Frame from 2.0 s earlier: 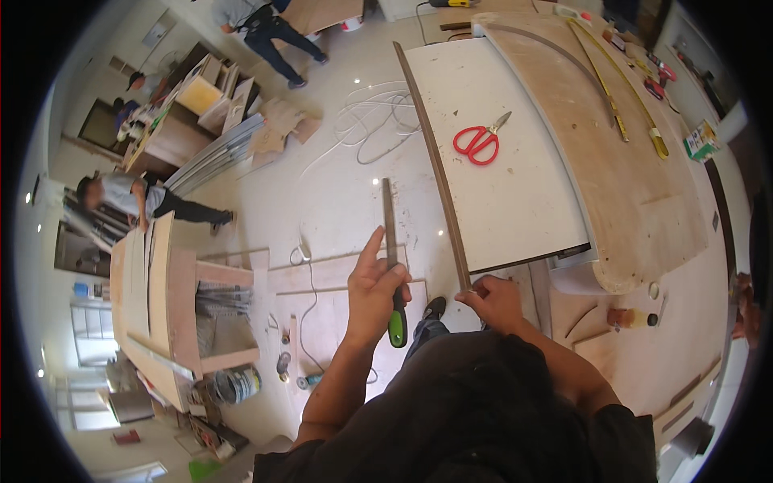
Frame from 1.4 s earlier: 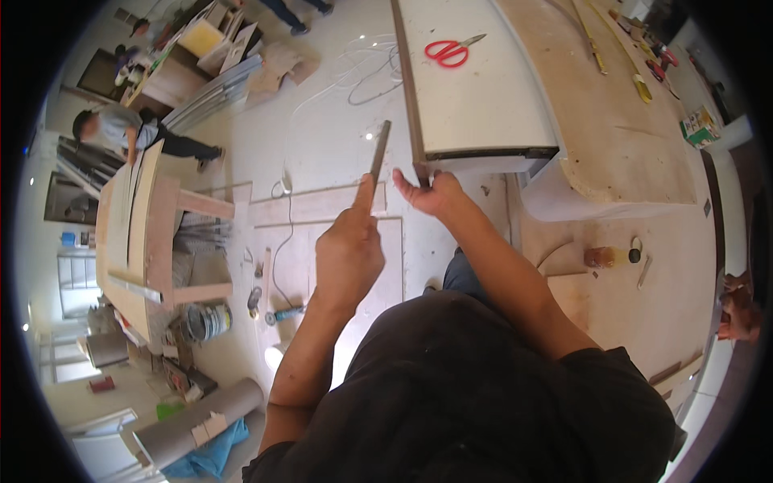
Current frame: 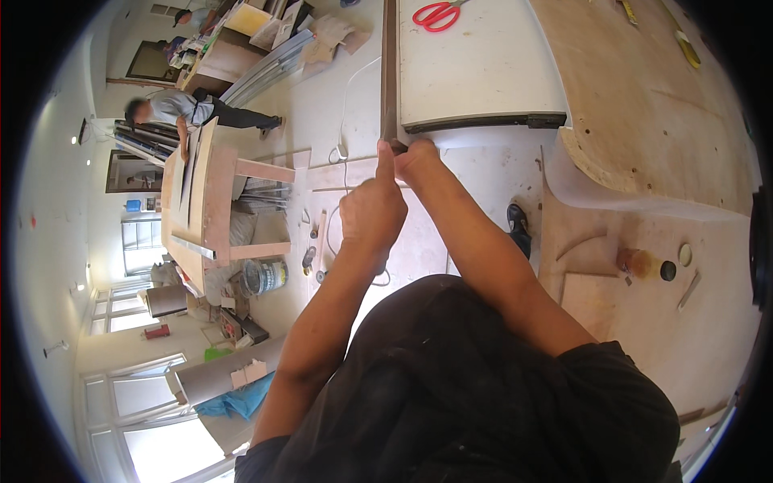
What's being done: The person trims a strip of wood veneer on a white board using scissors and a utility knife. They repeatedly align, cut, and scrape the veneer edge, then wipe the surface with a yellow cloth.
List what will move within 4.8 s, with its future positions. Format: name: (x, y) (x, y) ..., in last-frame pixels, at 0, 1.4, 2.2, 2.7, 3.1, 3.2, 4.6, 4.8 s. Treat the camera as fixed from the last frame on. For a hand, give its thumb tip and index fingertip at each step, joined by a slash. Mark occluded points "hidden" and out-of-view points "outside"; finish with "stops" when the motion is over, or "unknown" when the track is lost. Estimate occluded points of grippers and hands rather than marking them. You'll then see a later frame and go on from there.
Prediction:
metal file with green and black handle: (384, 175) (385, 191) (384, 201) (384, 193) (380, 171) (382, 185) (382, 201) (376, 180)
left hand: (390, 181)/(385, 147) (388, 191)/(383, 154) (390, 193)/(385, 161) (389, 191)/(381, 156) (388, 169)/(381, 139) (391, 183)/(384, 152) (388, 195)/(384, 166) (381, 175)/(376, 148)

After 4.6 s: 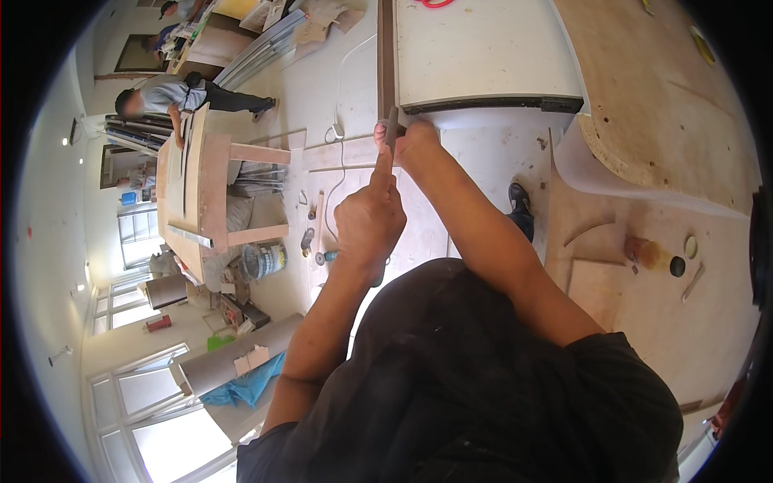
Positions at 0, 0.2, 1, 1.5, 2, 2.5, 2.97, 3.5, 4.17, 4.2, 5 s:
metal file with green and black handle: (384, 187) (376, 165) (382, 181) (385, 167) (384, 176) (356, 172) (358, 175) (388, 190) (385, 173) stops
left hand: (390, 180)/(385, 149) (382, 159)/(376, 131) (391, 171)/(384, 142) (391, 161)/(384, 129) (391, 170)/(384, 140) (359, 158)/(335, 132) (366, 163)/(349, 143) (394, 177)/(387, 143) (393, 160)/(387, 134) stops
right hand: (413, 117)/(394, 110) (415, 117)/(396, 112) (416, 120)/(399, 113) (415, 116)/(396, 111) (413, 119)/(395, 114) (419, 131)/(414, 134) (396, 128)/(396, 123) (419, 112)/(379, 126) (397, 115)/(374, 122) stops

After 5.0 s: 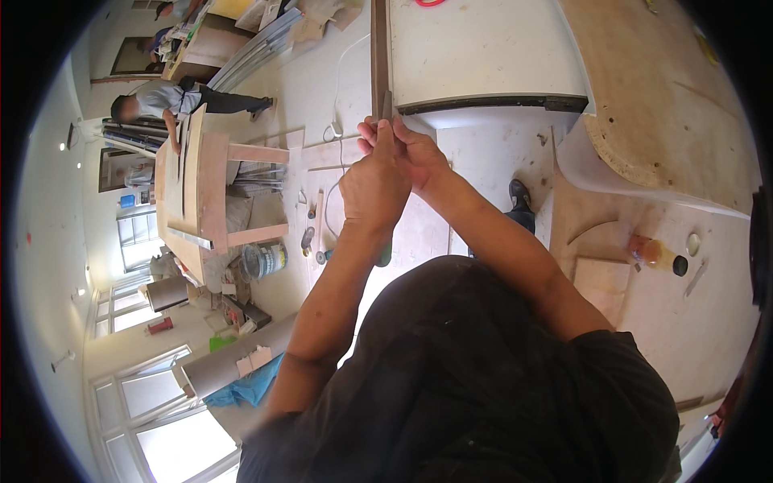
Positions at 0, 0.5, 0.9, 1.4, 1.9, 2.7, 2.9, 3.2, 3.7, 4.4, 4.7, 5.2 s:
metal file with green and black handle: (384, 171) (383, 184) (379, 178) (378, 172) (360, 179) (361, 198) (372, 196) (372, 202) (371, 179) (382, 180) (382, 174) (373, 180)
left hand: (393, 158)/(385, 129) (391, 166)/(383, 137) (386, 166)/(375, 132) (384, 159)/(375, 130) (362, 168)/(349, 138) (364, 185)/(352, 156) (376, 181)/(365, 148) (378, 186)/(368, 151) (379, 164)/(368, 132) (390, 168)/(378, 136) (390, 159)/(376, 129) (380, 161)/(370, 133)

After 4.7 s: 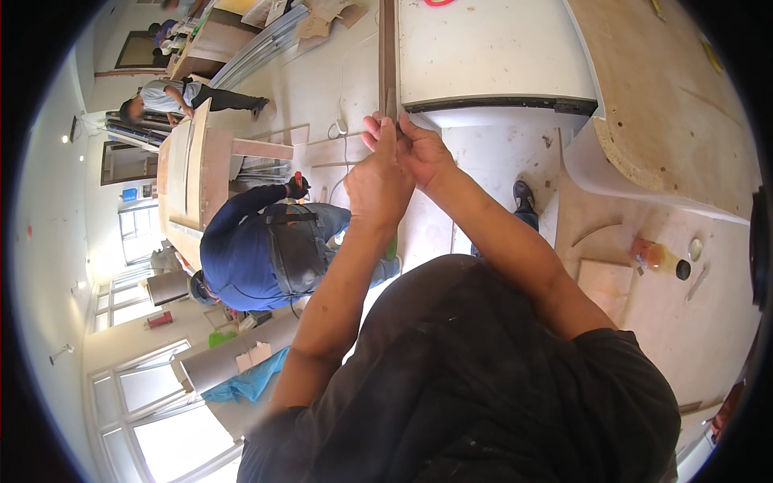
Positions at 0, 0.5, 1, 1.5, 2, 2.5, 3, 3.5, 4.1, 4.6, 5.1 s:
metal file with green and black handle: (390, 170) (381, 176) (390, 192) (384, 177) (382, 172) (384, 190) (351, 179) (361, 189) (367, 200) (366, 203) (372, 205)
left hand: (398, 156)/(385, 125) (389, 158)/(379, 129) (396, 168)/(385, 139) (391, 161)/(382, 131) (390, 160)/(381, 129) (391, 167)/(382, 139) (348, 159)/(334, 134) (360, 168)/(347, 149) (366, 182)/(355, 163) (367, 183)/(356, 164) (372, 187)/(361, 168)
right hand: (400, 111)/(378, 118) (402, 111)/(379, 117) (401, 112)/(378, 117) (401, 113)/(379, 117) (396, 114)/(372, 120) (396, 114)/(371, 121) (397, 145)/(399, 141) (394, 127)/(396, 126) (396, 122)/(397, 120) (391, 118)/(389, 108) (403, 122)/(402, 124)

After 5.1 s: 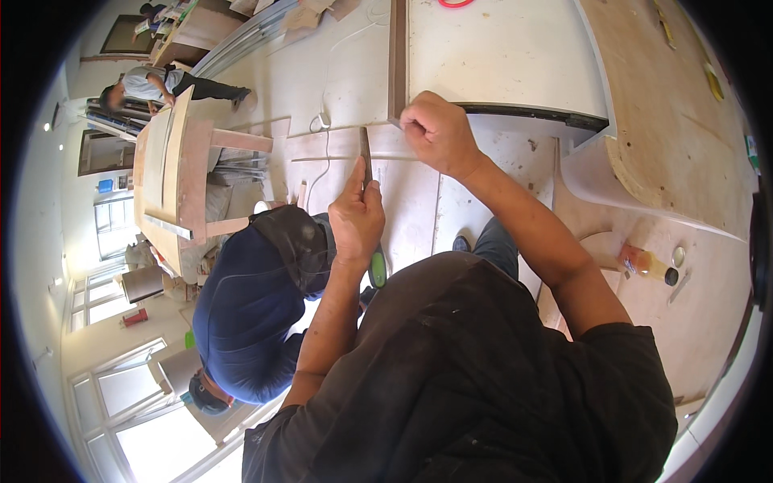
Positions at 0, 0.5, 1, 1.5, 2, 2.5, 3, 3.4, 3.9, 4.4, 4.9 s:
metal file with green and black handle: (371, 205) (374, 194) (357, 205) (395, 216) (348, 195) (358, 198) (365, 158) (370, 179) (345, 170) (345, 164) (355, 188)
left hand: (372, 186)/(361, 166) (383, 183)/(362, 154) (365, 200)/(364, 195) (375, 238)/(358, 205) (321, 197)/(323, 184) (341, 181)/(325, 180) (346, 163)/(332, 162) (358, 175)/(342, 172) (344, 175)/(342, 181) (344, 169)/(348, 179) (362, 200)/(357, 202)
right hand: (412, 121)/(412, 124) (404, 136)/(426, 133) (390, 172)/(409, 172) (417, 198)/(442, 223) (422, 156)/(453, 132) (424, 141)/(442, 141) (432, 135)/(445, 137) (414, 139)/(439, 132) (408, 125)/(413, 117) (411, 136)/(415, 114) (376, 192)/(390, 137)

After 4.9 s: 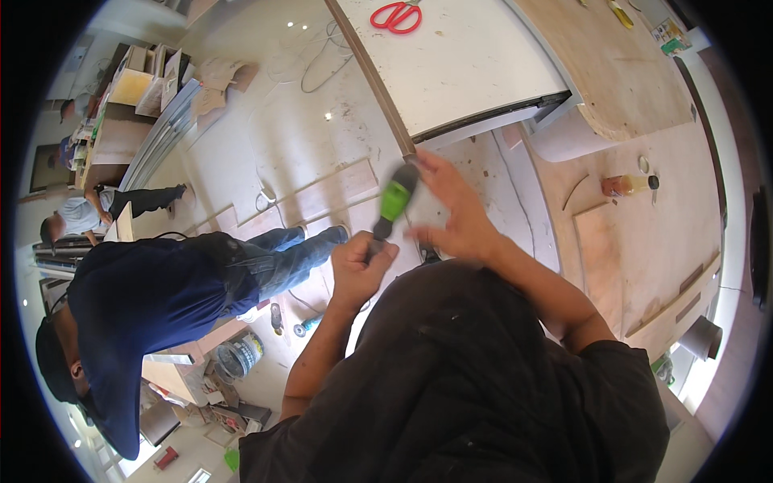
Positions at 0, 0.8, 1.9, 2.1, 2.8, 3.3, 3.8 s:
metal file with green and black handle: (378, 238) (434, 242) (415, 234) (416, 231) (406, 224) (399, 210) (406, 230)
left hand: (391, 247)/(385, 250) (428, 275)/(414, 239) (420, 226)/(398, 183) (419, 225)/(398, 188) (411, 215)/(384, 178) (403, 200)/(381, 171) (411, 208)/(378, 180)
right hand: (411, 231)/(409, 172) (430, 273)/(420, 260) (403, 158)/(381, 162) (400, 159)/(380, 161) (396, 160)/(377, 159) stops

